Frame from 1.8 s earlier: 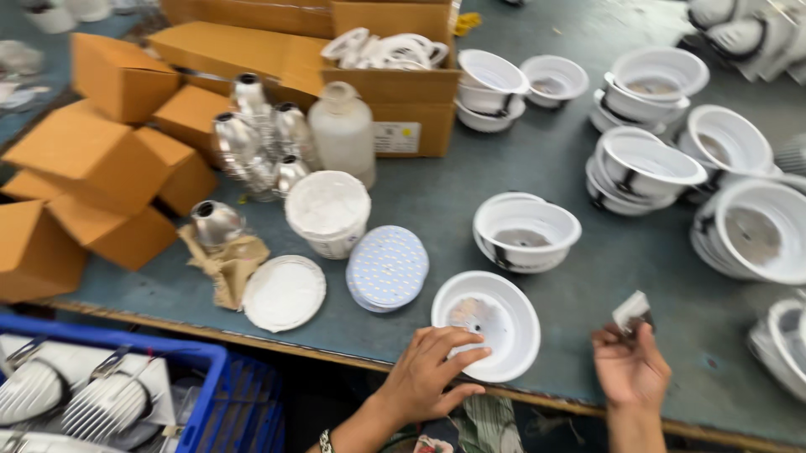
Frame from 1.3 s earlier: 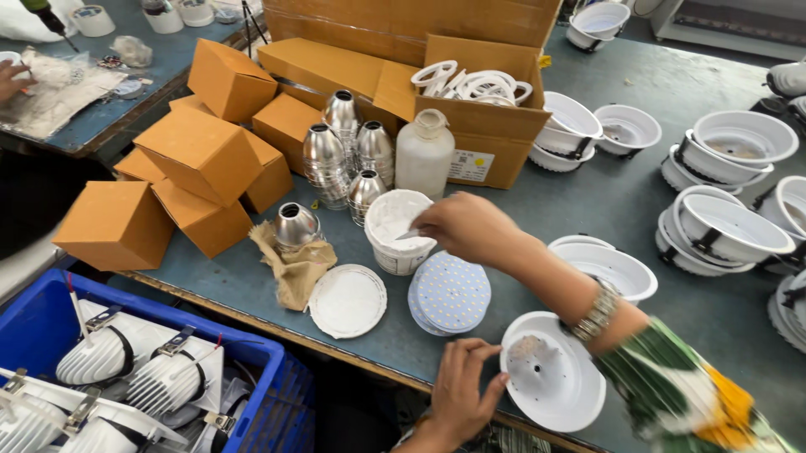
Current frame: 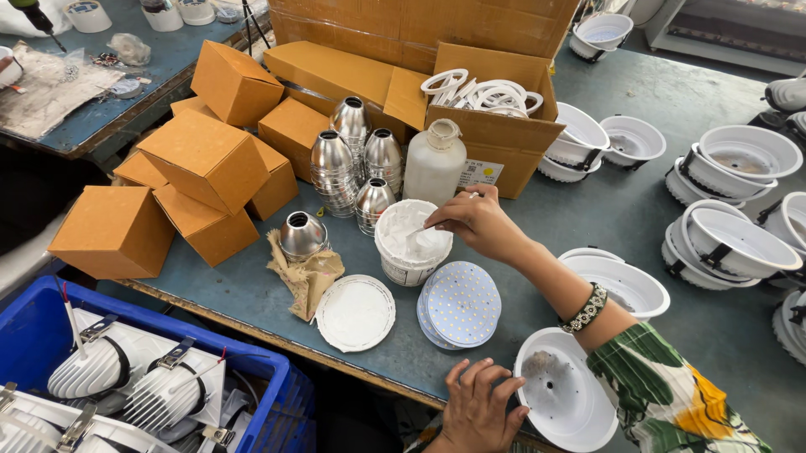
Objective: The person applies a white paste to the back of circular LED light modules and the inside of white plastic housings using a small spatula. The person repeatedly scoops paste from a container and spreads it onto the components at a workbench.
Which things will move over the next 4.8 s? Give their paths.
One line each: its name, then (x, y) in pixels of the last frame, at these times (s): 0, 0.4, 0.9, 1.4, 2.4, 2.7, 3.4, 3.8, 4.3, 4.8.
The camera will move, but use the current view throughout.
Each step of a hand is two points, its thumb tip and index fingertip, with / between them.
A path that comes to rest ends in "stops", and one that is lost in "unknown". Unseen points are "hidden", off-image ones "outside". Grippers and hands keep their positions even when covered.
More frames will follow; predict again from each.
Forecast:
white round lamp housing: (565, 389) (565, 389) (565, 389) (565, 389) (565, 389) (565, 389) (565, 389) (565, 389) (565, 389) (547, 387)
small metal spatula: (422, 230) (418, 235) (456, 199) (451, 213) (451, 222) (416, 248) (445, 226) (464, 229) (512, 229) (597, 381)
left hand: (529, 407)/(520, 374) (523, 407)/(514, 376) (523, 404)/(515, 373) (525, 407)/(518, 376) (521, 408)/(514, 379) (523, 408)/(515, 377) (523, 408)/(515, 377) (521, 409)/(515, 378) (516, 407)/(508, 373) (506, 364)/(504, 338)
right hand: (443, 229)/(431, 228) (436, 235)/(426, 232) (463, 194)/(457, 187) (451, 206)/(446, 206) (459, 219)/(449, 215) (435, 244)/(426, 243) (453, 225)/(446, 220) (469, 223)/(465, 224) (531, 223)/(527, 225) (610, 386)/(605, 373)

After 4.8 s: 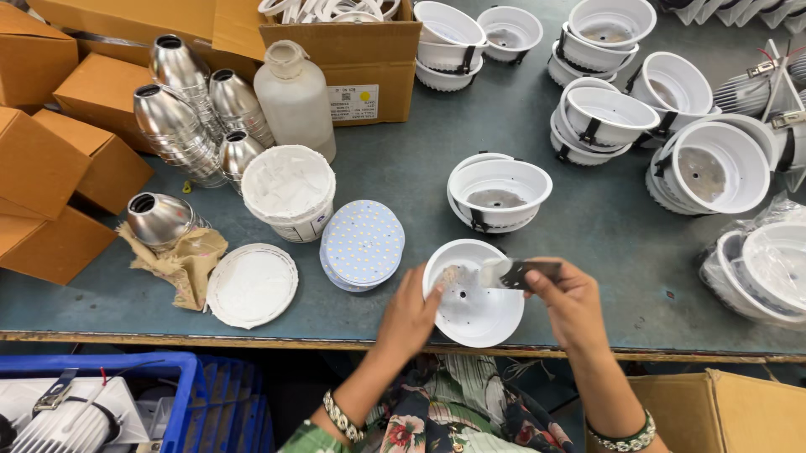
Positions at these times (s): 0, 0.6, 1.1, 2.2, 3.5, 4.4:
white round lamp housing: (474, 293) (466, 310) (468, 311) (472, 311) (469, 297) (481, 318)
small metal spatula: (519, 273) (453, 292) (454, 295) (459, 299) (492, 298) (467, 312)
left hand: (438, 284)/(433, 262) (439, 281)/(439, 266) (439, 283)/(440, 270) (440, 284)/(443, 268) (432, 281)/(428, 264) (442, 296)/(446, 280)
right hand: (529, 274)/(525, 264) (474, 304)/(456, 291) (476, 311)/(454, 297) (480, 323)/(456, 304) (511, 312)/(504, 294) (487, 342)/(474, 315)

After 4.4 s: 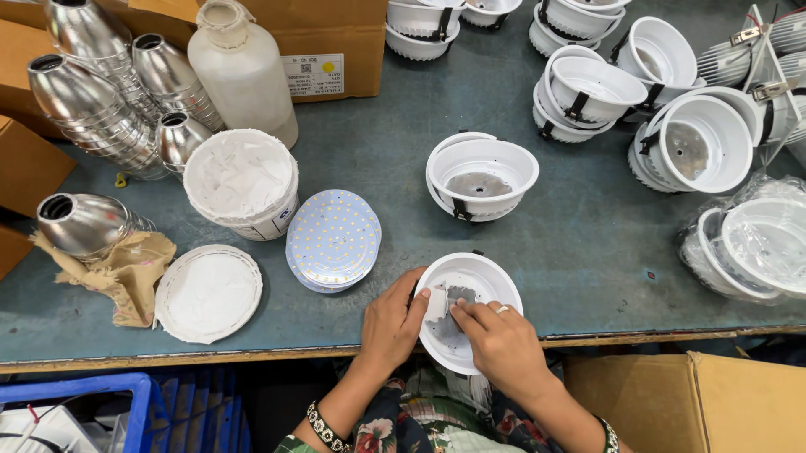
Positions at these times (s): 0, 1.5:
small metal spatula: (451, 302) (478, 293)
left hand: (425, 289)/(428, 271) (411, 283)/(412, 265)
right hand: (472, 331)/(458, 306) (503, 310)/(492, 292)

